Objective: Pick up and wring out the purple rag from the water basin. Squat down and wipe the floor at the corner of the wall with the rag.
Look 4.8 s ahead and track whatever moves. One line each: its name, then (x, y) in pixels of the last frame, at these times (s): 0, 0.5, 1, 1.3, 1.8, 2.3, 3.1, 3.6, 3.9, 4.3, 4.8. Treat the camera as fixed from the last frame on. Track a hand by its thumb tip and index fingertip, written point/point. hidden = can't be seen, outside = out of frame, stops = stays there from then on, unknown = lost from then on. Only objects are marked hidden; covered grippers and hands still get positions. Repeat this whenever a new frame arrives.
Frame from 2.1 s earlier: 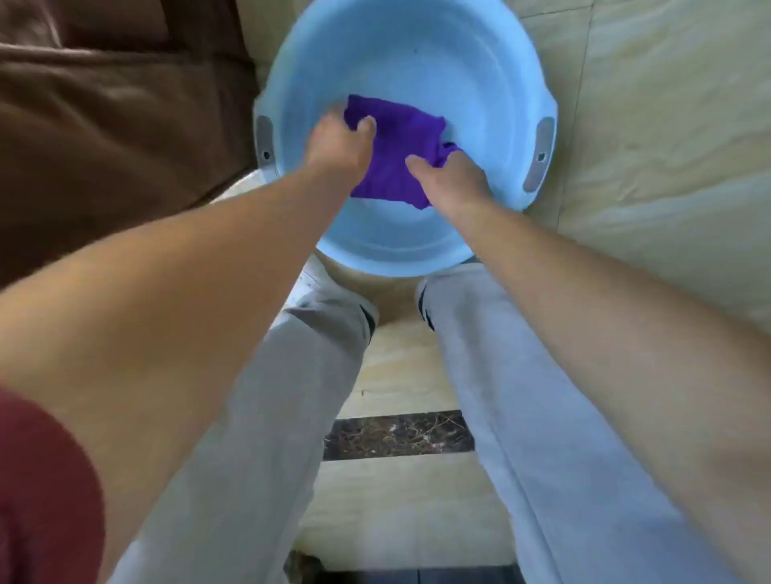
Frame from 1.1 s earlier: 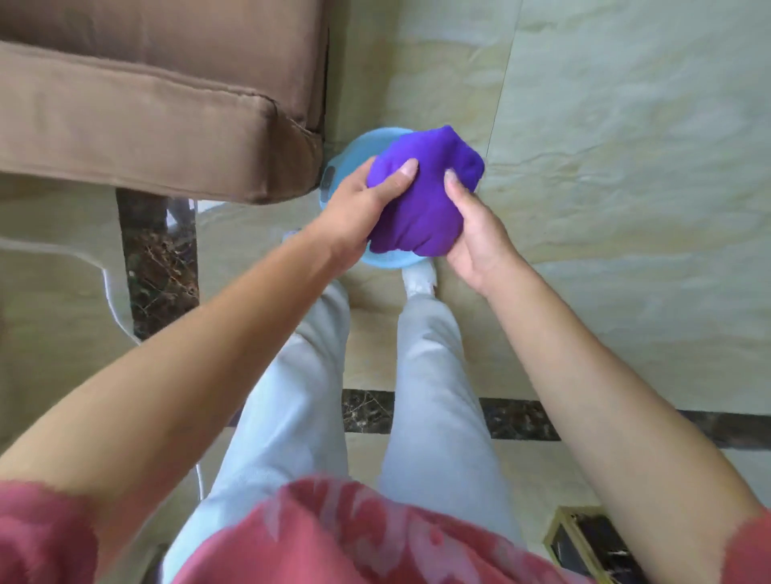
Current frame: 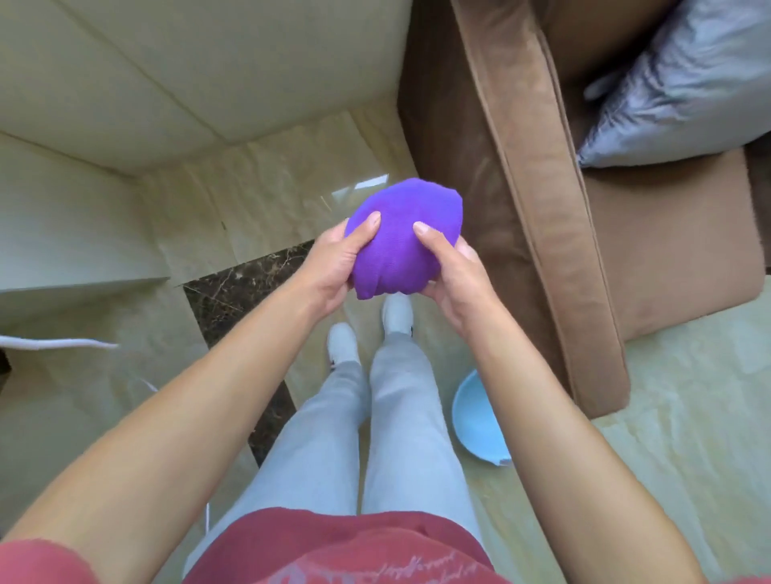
purple rag: (404, 236) (353, 139) (358, 139) (343, 132) (368, 114) (295, 141) (257, 150) (175, 177) (154, 183) (174, 240) (166, 209)
left hand: (376, 219)/(385, 219) (332, 133)/(323, 130) (339, 132)/(336, 139) (311, 151)/(298, 144) (292, 203)/(280, 187) (291, 215)/(280, 191) (245, 236)/(222, 222) (227, 288)/(193, 292) (226, 287)/(192, 292) (227, 290)/(191, 291) (226, 297)/(192, 305)
right hand: (416, 227)/(414, 219) (363, 134)/(369, 131) (364, 133)/(372, 128) (346, 135)/(351, 112) (361, 132)/(366, 115) (289, 159)/(285, 146) (255, 173)/(250, 154) (180, 197)/(166, 184) (156, 205)/(145, 190) (191, 256)/(172, 255) (173, 228)/(157, 215)

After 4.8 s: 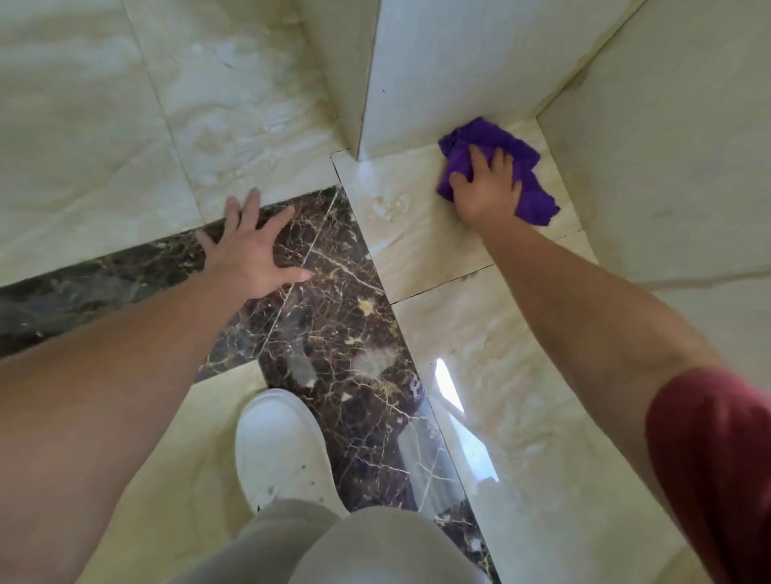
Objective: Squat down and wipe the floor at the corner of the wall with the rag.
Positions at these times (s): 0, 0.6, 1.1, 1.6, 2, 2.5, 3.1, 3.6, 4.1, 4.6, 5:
purple rag: (494, 169) (333, 194) (324, 168) (297, 113) (278, 73) (258, 13) outside outside outside outside outside
left hand: (314, 278)/(292, 203) (226, 295)/(192, 212) (198, 233)/(158, 173) (205, 201)/(166, 147) (155, 162)/(133, 127) (110, 48)/(51, 16) outside (74, 7)/outside stops
right hand: (457, 177)/(476, 151) (319, 226)/(316, 188) (296, 196)/(300, 155) (273, 144)/(282, 100) (257, 103)/(266, 61) (232, 33)/outside outside outside outside outside outside

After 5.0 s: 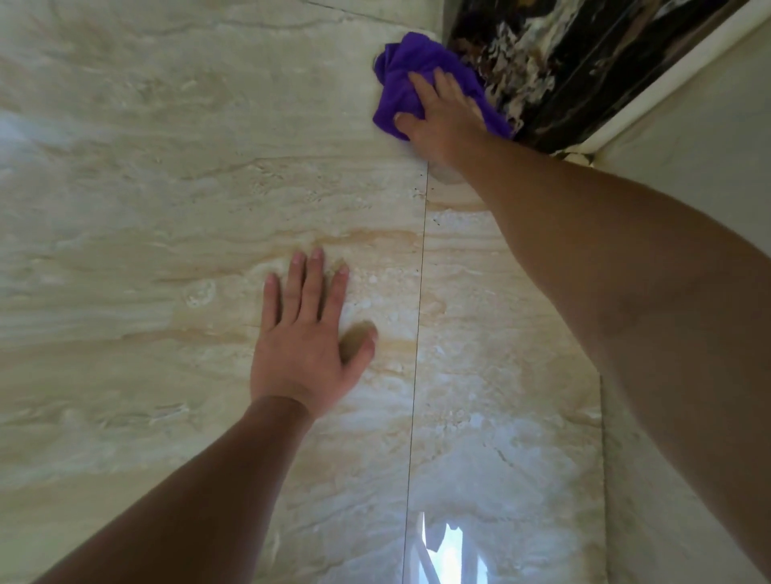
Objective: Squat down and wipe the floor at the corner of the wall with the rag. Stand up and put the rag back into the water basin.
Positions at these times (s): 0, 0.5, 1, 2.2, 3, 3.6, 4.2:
purple rag: (432, 88) (482, 150) (552, 173) (560, 553) outside hidden hidden
left hand: (368, 326)/(333, 265) (366, 328)/(333, 266) (366, 326)/(333, 265) (339, 561)/(314, 448) outside unknown
right hand: (396, 115)/(416, 72) (451, 183)/(457, 141) (529, 200)/(554, 166) outside/(548, 535) outside unknown

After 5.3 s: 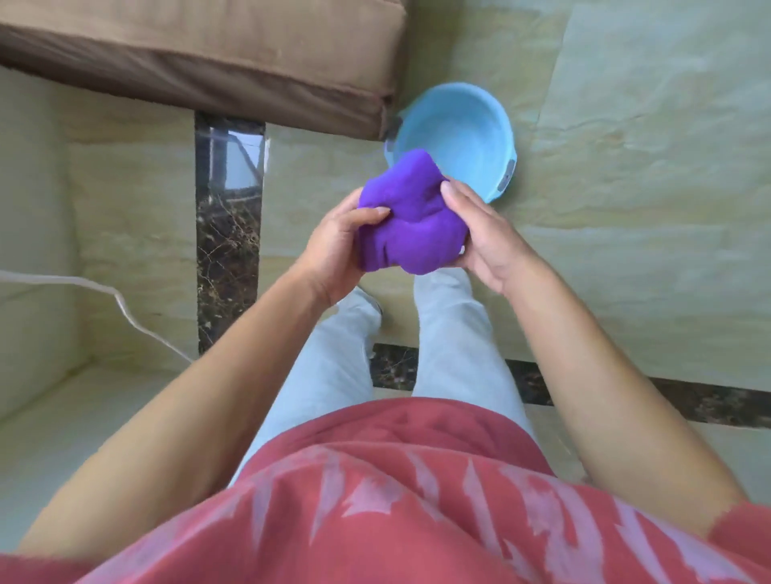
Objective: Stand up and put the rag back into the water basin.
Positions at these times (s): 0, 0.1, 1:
purple rag: (412, 216) (439, 213) (456, 144)
left hand: (389, 218)/(400, 191) (417, 214)/(430, 188) (440, 134)/(440, 132)
right hand: (439, 190)/(427, 181) (463, 197)/(452, 186) (465, 147)/(473, 139)

